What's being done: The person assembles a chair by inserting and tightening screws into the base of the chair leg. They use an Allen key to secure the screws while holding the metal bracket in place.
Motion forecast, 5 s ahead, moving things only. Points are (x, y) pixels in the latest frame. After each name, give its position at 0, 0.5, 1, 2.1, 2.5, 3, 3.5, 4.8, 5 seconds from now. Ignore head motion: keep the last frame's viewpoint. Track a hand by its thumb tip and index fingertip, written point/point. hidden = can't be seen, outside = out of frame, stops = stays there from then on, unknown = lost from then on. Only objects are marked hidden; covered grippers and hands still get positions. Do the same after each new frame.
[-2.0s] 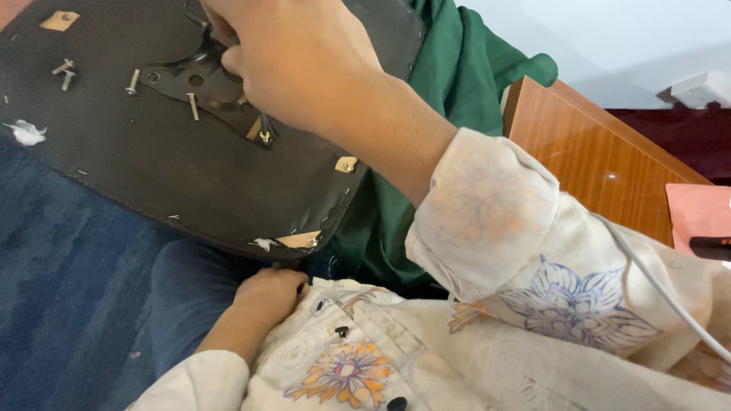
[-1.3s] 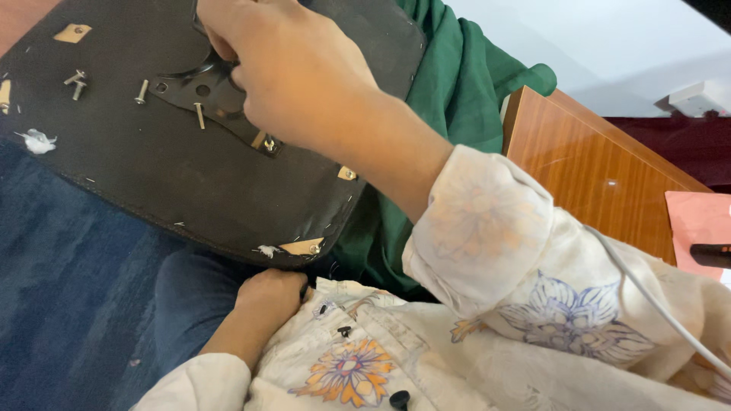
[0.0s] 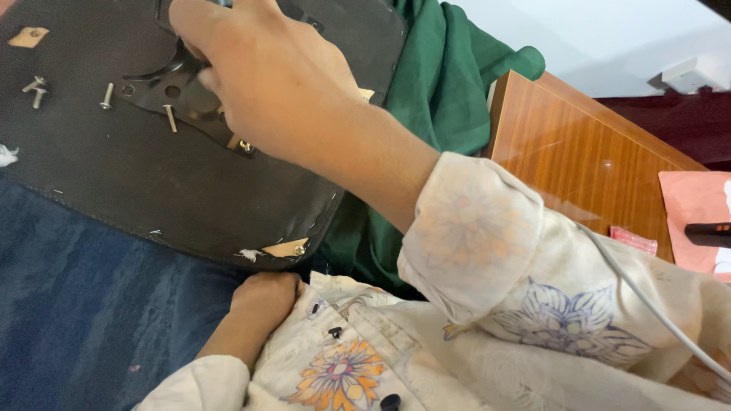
left hand: (298, 288)/(293, 292) (300, 293)/(294, 296) (303, 296)/(296, 299) (300, 296)/(296, 298) (297, 296)/(298, 298) (292, 289)/(300, 291) (269, 164)/(262, 139) (278, 186)/(256, 134) (279, 186)/(255, 131)
right hand: (211, 78)/(188, 31) (214, 81)/(182, 29) (217, 94)/(182, 67) (231, 100)/(203, 54) (225, 90)/(216, 39) (250, 102)/(205, 48) (251, 131)/(213, 83) (241, 88)/(226, 64) (227, 83)/(233, 55)

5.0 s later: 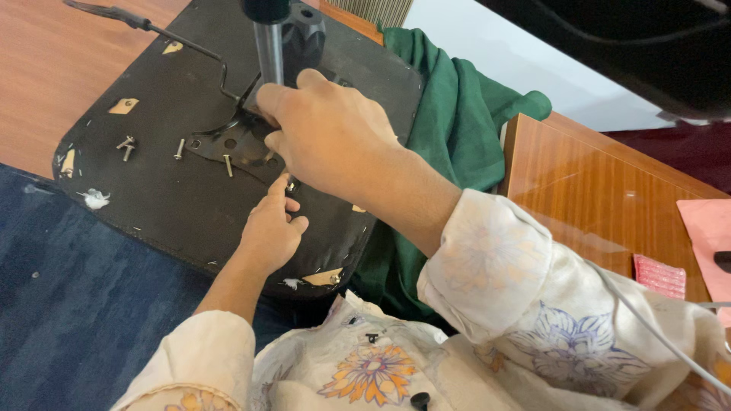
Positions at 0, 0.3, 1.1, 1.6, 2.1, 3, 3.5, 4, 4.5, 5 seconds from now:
black-handled screwdriver: hidden hidden (291, 165) (287, 167) (281, 154) (284, 147) (289, 136) (284, 153) (286, 153) (292, 147)
left hand: (305, 223)/(285, 175) (305, 224)/(285, 177) (305, 225)/(287, 176) (305, 222)/(287, 176) (303, 145)/(286, 137) (291, 149)/(285, 124) (301, 142)/(294, 121) (295, 146)/(296, 127) (307, 145)/(299, 135) (314, 146)/(297, 130)
right hand: (275, 143)/(281, 121) (295, 151)/(281, 131) (279, 130)/(289, 110) (280, 140)/(284, 119) (289, 152)/(264, 107) (292, 139)/(285, 113) (301, 154)/(286, 118) (288, 143)/(284, 113) (276, 129)/(288, 100) (280, 125)/(296, 102)

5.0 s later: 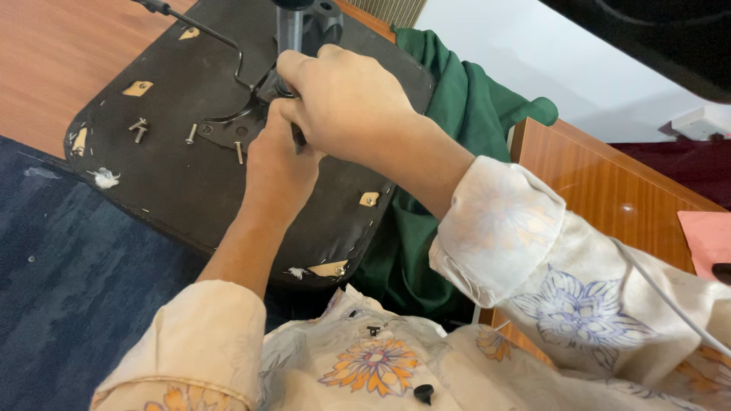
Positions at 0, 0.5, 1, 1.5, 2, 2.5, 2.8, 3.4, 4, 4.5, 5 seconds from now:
left hand: (320, 136)/(303, 119) (309, 132)/(305, 110) (313, 133)/(307, 114) (313, 136)/(306, 123) (320, 136)/(305, 113) (306, 135)/(299, 108) (307, 136)/(303, 124) (317, 135)/(296, 113) (315, 140)/(311, 123) (303, 133)/(300, 101) (299, 133)/(300, 126)
right hand: (288, 111)/(305, 88) (305, 136)/(301, 97) (312, 136)/(302, 96) (293, 118)/(308, 91) (286, 111)/(303, 89) (304, 141)/(294, 90) (292, 121)/(302, 95) (290, 114)/(295, 83) (292, 119)/(303, 86) (299, 120)/(293, 93) (306, 130)/(290, 100)

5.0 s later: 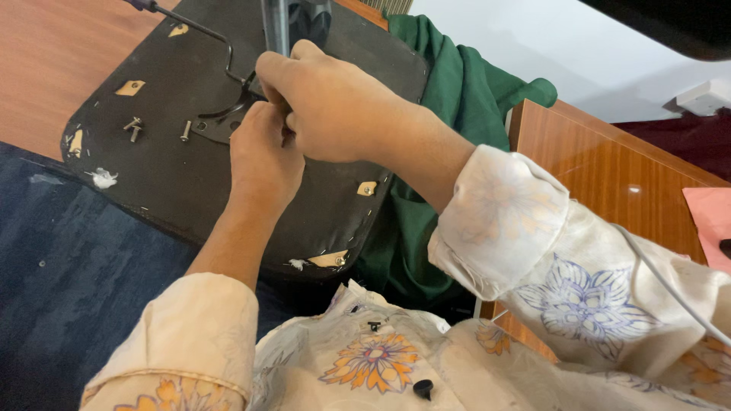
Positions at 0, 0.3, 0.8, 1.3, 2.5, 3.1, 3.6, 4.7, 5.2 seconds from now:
left hand: (291, 128)/(292, 121) (292, 130)/(295, 107) (306, 121)/(299, 111) (294, 135)/(294, 114) (300, 137)/(292, 123) (304, 132)/(292, 119) (293, 129)/(285, 117) (296, 129)/(287, 115) (286, 121)/(277, 115)
right hand: (295, 125)/(277, 94) (281, 108)/(282, 77) (270, 112)/(273, 81) (274, 108)/(281, 81) (282, 126)/(268, 98) (277, 118)/(268, 97) (291, 127)/(271, 82) (278, 120)/(260, 92) (270, 112)/(261, 79)

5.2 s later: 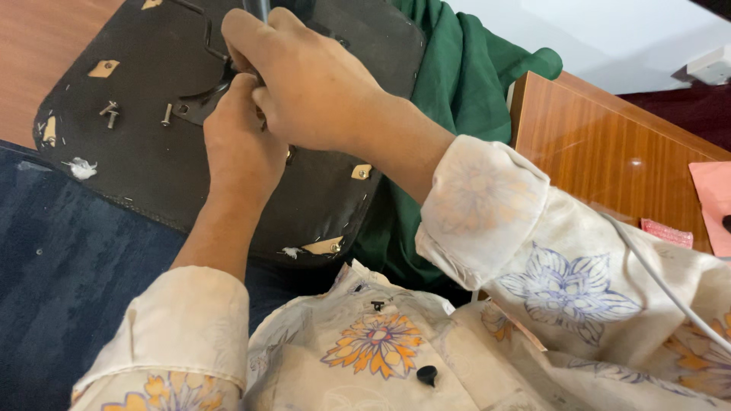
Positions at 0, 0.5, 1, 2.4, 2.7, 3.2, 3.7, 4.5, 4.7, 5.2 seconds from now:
black-handled screwdriver: hidden hidden (295, 127) (279, 118) (282, 106) (282, 118) (279, 122) (283, 109) (284, 106) (280, 110)
left hand: (278, 103)/(269, 96) (289, 114)/(280, 103) (323, 124)/(311, 112) (298, 118)/(282, 103) (296, 115)/(279, 71) (290, 115)/(285, 97) (296, 120)/(283, 107) (294, 118)/(287, 91) (295, 114)/(287, 74) (290, 119)/(288, 95)
right hand: (259, 93)/(247, 57) (255, 91)/(248, 53) (278, 100)/(328, 85) (260, 85)/(289, 65) (295, 114)/(265, 82) (279, 102)/(296, 71) (266, 86)/(292, 73) (273, 95)/(285, 67) (293, 119)/(282, 73) (290, 128)/(278, 93)

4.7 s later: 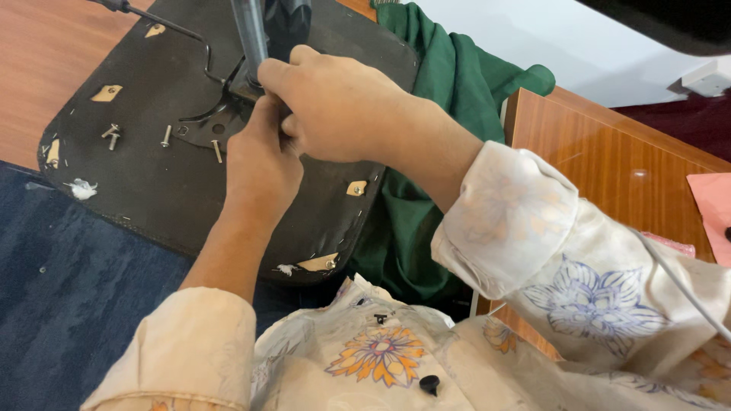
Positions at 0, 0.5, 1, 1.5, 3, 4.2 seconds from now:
black-handled screwdriver: (283, 122) (279, 126) (277, 139) (284, 136) (297, 107) (272, 115)
left hand: (294, 130)/(285, 92) (288, 134)/(287, 111) (294, 133)/(286, 126) (308, 137)/(290, 125) (276, 161)/(271, 130) (283, 120)/(282, 103)
right hand: (291, 135)/(281, 91) (289, 143)/(277, 110) (271, 110)/(295, 90) (283, 113)/(289, 91) (311, 102)/(294, 80) (274, 124)/(256, 90)

